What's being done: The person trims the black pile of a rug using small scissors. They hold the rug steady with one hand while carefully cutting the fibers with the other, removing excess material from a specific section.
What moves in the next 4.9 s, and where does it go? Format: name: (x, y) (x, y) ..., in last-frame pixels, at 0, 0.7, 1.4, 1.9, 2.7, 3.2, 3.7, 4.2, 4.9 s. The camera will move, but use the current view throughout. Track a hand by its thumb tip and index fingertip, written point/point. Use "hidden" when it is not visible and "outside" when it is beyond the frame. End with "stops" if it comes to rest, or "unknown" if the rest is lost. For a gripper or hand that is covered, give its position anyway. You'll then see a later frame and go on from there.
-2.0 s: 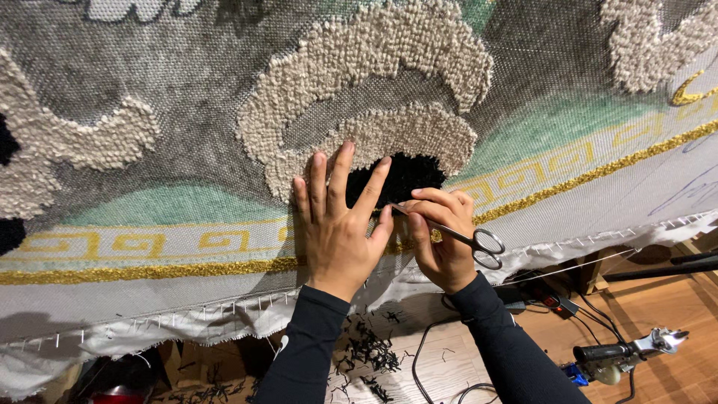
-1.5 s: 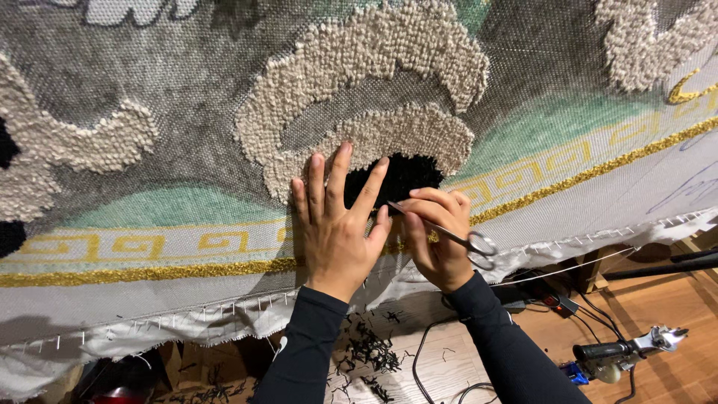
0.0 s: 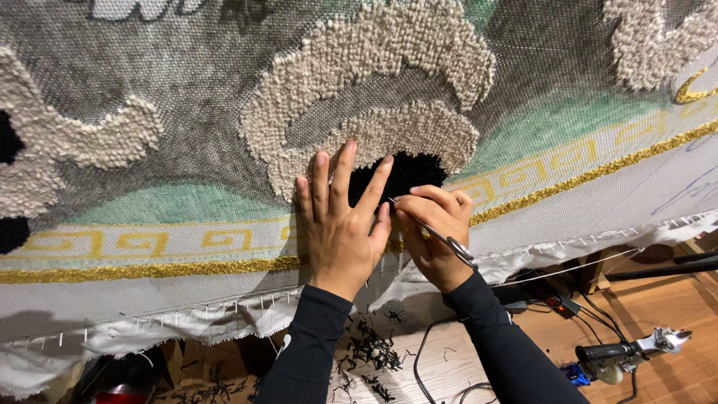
left hand: (386, 206)/(389, 162) (387, 208)/(389, 162) (389, 211)/(389, 161) (389, 228)/(389, 161) (397, 221)/(389, 159) (389, 230)/(390, 161) (394, 226)/(389, 161) stops

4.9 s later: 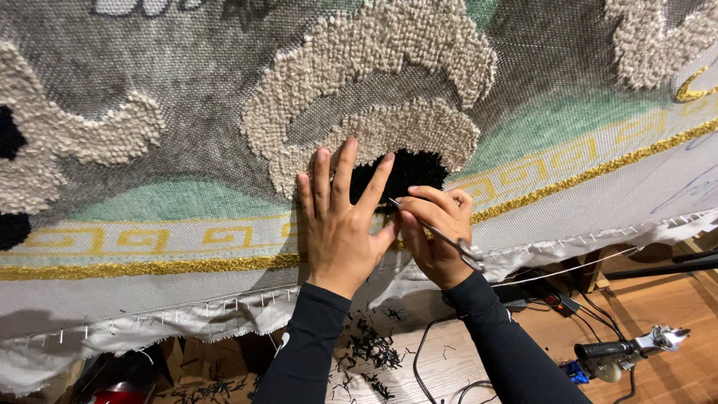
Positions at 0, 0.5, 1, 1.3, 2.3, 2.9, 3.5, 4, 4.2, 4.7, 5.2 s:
small metal scissors: (439, 233) (445, 235) (433, 233) (446, 237) (447, 237) (458, 233) (410, 210) (421, 210) (444, 214) (491, 210) (474, 223)
left hand: (396, 221)/(392, 159) (399, 222)/(391, 158) (391, 224)/(392, 158) (397, 221)/(391, 159) (395, 222)/(391, 160) (401, 221)/(391, 160) (388, 225)/(393, 161) (389, 224)/(392, 162) (399, 224)/(391, 162) (397, 220)/(391, 163) (381, 203)/(391, 178)
right hand: (405, 212)/(403, 210) (408, 216)/(407, 212) (400, 211)/(401, 210) (411, 217)/(410, 216) (408, 220)/(405, 215) (424, 220)/(417, 214) (386, 217)/(396, 208) (391, 224)/(396, 224) (411, 226)/(407, 225) (472, 215)/(450, 217) (441, 224)/(439, 210)

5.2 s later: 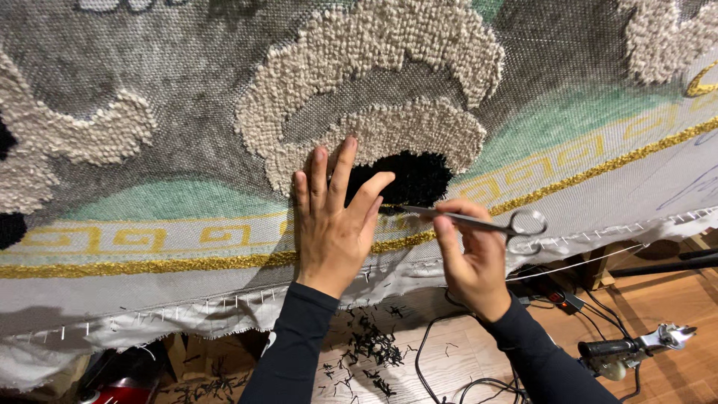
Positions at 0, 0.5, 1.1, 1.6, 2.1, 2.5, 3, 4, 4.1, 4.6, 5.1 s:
small metal scissors: (473, 221) (451, 233) (438, 237) (441, 237) (446, 241) (432, 240) (434, 240) (439, 239) (443, 240) (451, 243) (441, 241)
right hand: (440, 222)/(438, 207) (419, 227)/(420, 216) (405, 224)/(404, 214) (410, 225)/(409, 215) (415, 226)/(413, 218) (403, 223)/(402, 212) (405, 222)/(403, 213) (410, 224)/(409, 213) (410, 223)/(411, 214) (418, 227)/(417, 220) (409, 226)/(408, 216)

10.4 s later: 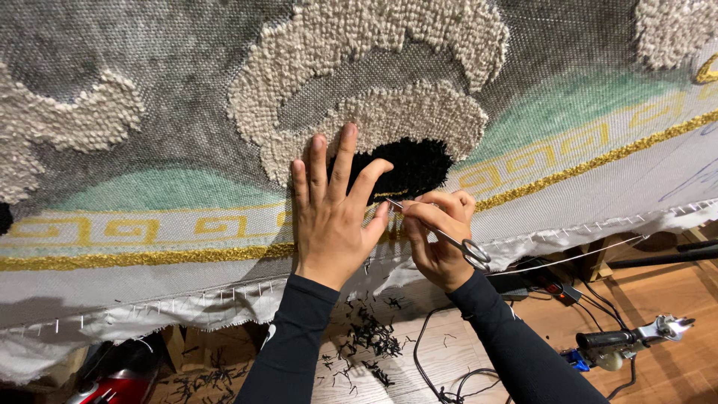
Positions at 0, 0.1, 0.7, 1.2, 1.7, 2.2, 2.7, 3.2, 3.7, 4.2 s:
right hand: (406, 215)/(406, 207) (404, 215)/(405, 207) (407, 217)/(406, 210) (407, 219)/(406, 213) (401, 221)/(402, 215) (395, 217)/(393, 211) (397, 218)/(392, 210) (402, 216)/(400, 209) stops

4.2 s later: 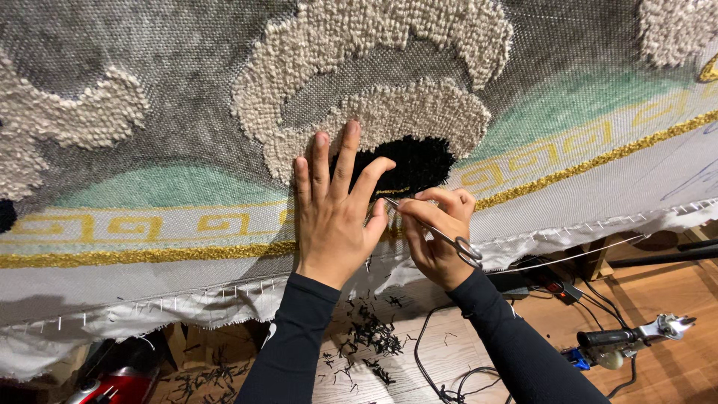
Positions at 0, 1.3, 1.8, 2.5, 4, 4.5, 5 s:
small metal scissors: (436, 231) (456, 235) (452, 232) (445, 230) (453, 232) (446, 231) (461, 235)
right hand: (406, 213)/(402, 206) (424, 215)/(422, 211) (419, 211)/(417, 206) (414, 211)/(413, 204) (420, 211)/(417, 207) (413, 210)/(412, 204) (428, 214)/(425, 209)

